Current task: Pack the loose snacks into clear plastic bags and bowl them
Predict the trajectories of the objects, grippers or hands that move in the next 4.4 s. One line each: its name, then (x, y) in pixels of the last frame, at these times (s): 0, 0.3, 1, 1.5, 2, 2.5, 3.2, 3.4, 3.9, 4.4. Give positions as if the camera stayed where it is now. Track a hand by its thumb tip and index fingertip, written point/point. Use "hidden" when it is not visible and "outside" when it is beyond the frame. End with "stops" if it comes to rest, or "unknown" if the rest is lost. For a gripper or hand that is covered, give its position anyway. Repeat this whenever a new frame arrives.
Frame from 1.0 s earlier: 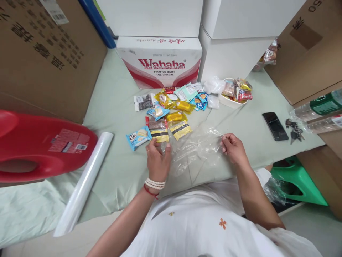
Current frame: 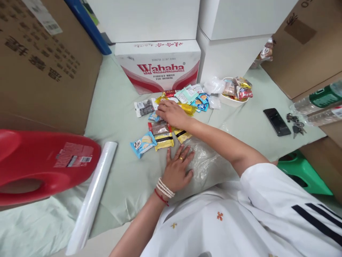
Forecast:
clear plastic wrap sheet: (207, 158) (207, 158) (207, 158) (210, 154) (197, 142) (207, 139) (204, 147) (203, 149) (204, 148) (215, 146)
light blue snack packet: (156, 116) (203, 129) (207, 149) (211, 149) (211, 149) (212, 147) (204, 148) (204, 149) (204, 149) (211, 148)
left hand: (191, 170)/(194, 153) (193, 163)/(192, 150) (190, 169)/(197, 154) (190, 178)/(194, 177) (179, 146)/(174, 145) (202, 153)/(213, 148) (197, 156)/(207, 152) (187, 148)/(190, 144) (200, 147)/(194, 140) (212, 154)/(215, 150)
right hand: (160, 114)/(157, 114) (207, 120)/(207, 128) (215, 140)/(213, 146) (229, 176)/(225, 174) (219, 138)/(219, 140) (218, 136)/(220, 137) (209, 150)/(201, 150) (211, 154)/(200, 154) (209, 157)/(201, 156) (215, 161)/(210, 160)

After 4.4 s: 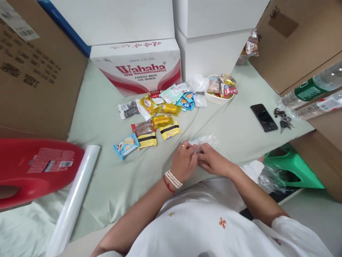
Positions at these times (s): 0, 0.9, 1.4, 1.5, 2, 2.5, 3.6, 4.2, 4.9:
clear plastic wrap sheet: (200, 144) (187, 144) (217, 96) (227, 69) (221, 71) (216, 72) stops
light blue snack packet: (196, 147) (187, 144) (217, 96) (227, 69) (221, 71) (216, 72) stops
clear plastic wrap sheet: (200, 101) (200, 101) (200, 101) (200, 101) (200, 101) (200, 101) (195, 106) (174, 144) (172, 142)
black phone: (264, 118) (264, 118) (264, 118) (263, 117) (260, 112) (256, 108) (267, 112) stops
left hand: (194, 153)/(199, 149) (171, 165)/(178, 152) (152, 184)/(159, 178) (152, 185)/(160, 179) (152, 184)/(159, 178) (153, 184)/(159, 179) (147, 178)/(153, 174) (177, 149)/(174, 152) (157, 148)/(163, 154)
right hand: (198, 159)/(193, 159) (182, 158)/(182, 145) (226, 96)/(223, 84) (237, 64)/(237, 55) (213, 64)/(224, 67) (253, 120)/(253, 112) (197, 107)/(195, 110) (189, 141)/(192, 144) (187, 143)/(189, 146)

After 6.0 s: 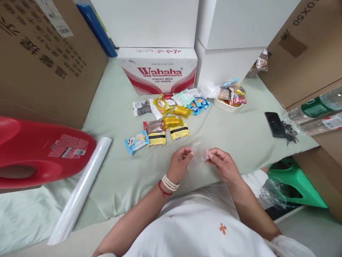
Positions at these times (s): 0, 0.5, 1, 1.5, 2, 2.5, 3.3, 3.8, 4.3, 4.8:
clear plastic wrap sheet: (199, 154) (190, 151) (183, 156) (188, 151) (193, 154) (192, 153) (198, 151) (196, 153) stops
left hand: (196, 153)/(193, 154) (180, 145)/(177, 147) (165, 133)/(166, 136) (186, 160)/(182, 161) (181, 154)/(177, 154) (167, 147)/(172, 151) (178, 166)/(178, 166) (180, 171)/(183, 164) (188, 174)/(184, 174) (197, 177)/(195, 178)
right hand: (210, 154)/(208, 158) (206, 160)/(208, 150) (199, 149)/(200, 155) (203, 143)/(205, 147) (208, 138)/(205, 144) (207, 148)/(210, 151) (215, 146)/(218, 142) (182, 170)/(180, 169) (190, 153)/(187, 153) (191, 148)/(189, 150)

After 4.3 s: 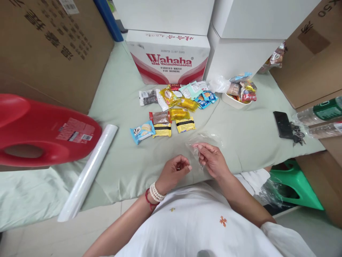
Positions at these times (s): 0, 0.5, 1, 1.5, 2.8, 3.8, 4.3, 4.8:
clear plastic wrap sheet: (202, 148) (202, 149) (200, 147) (198, 147) (205, 145) (210, 143) (199, 144) (191, 149)
left hand: (193, 166)/(188, 166) (201, 171)/(199, 171) (201, 163)/(196, 167) (195, 162)/(191, 166) (190, 162)/(187, 165) (195, 151)/(191, 152) (182, 150)/(176, 140) (172, 145)/(171, 154)
right hand: (197, 146)/(193, 147) (199, 141)/(195, 143) (202, 154)/(201, 150) (198, 151)/(199, 154) (191, 157)/(189, 159) (201, 164)/(206, 151) (188, 148)/(185, 149) (211, 159)/(211, 150)

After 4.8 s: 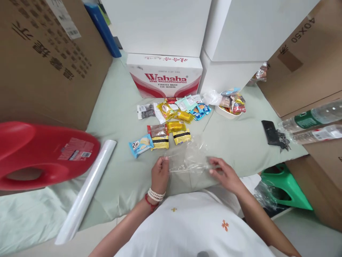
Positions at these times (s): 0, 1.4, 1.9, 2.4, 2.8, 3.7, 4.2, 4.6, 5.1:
clear plastic wrap sheet: (188, 161) (199, 157) (197, 161) (197, 161) (197, 161) (197, 161) (197, 161) (197, 161) (196, 152)
light blue snack packet: (141, 146) (141, 146) (141, 146) (141, 146) (136, 147) (201, 141) (190, 153) (195, 153) (194, 152)
left hand: (170, 159)/(169, 168) (180, 162)/(185, 153) (182, 166)/(184, 154) (181, 167)/(181, 156) (182, 167)/(182, 154) (183, 169)/(182, 152) (182, 169)/(180, 150) (171, 181)/(180, 165) (172, 162)/(173, 167)
right hand: (207, 170)/(207, 161) (216, 151)/(215, 154) unknown

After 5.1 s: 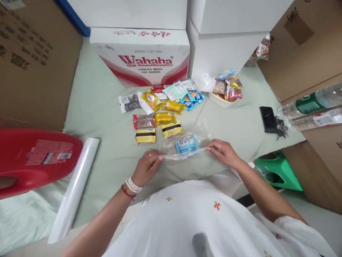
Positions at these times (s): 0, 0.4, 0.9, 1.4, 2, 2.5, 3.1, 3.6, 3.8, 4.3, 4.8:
clear plastic wrap sheet: (186, 146) (182, 140) (187, 144) (178, 145) (193, 144) (175, 143) (180, 144) (226, 89) (221, 90) (218, 84) (224, 86)
light blue snack packet: (186, 145) (186, 145) (186, 145) (179, 145) (189, 143) (176, 143) (181, 144) (227, 90) (222, 90) (218, 84) (224, 86)
yellow snack packet with black stripe: (145, 136) (145, 136) (139, 132) (131, 134) stops
left hand: (162, 157)/(164, 161) (162, 141)/(158, 141) (167, 137)/(164, 136) (169, 140)/(168, 141) (187, 149)/(192, 144) (175, 152)/(178, 140) (177, 146)/(175, 136) (166, 151)/(168, 147) (152, 160)/(154, 157) (150, 166)/(152, 162) (148, 168)/(152, 165)
right hand: (208, 148)/(206, 150) (198, 126)/(198, 124) (183, 128)/(180, 129) (185, 152)/(176, 149) (203, 143)/(205, 139) (181, 136)/(176, 137) (185, 141)/(182, 136) (230, 94)/(228, 84) (226, 87)/(224, 80) (222, 82)/(220, 76) (200, 83)/(198, 84)

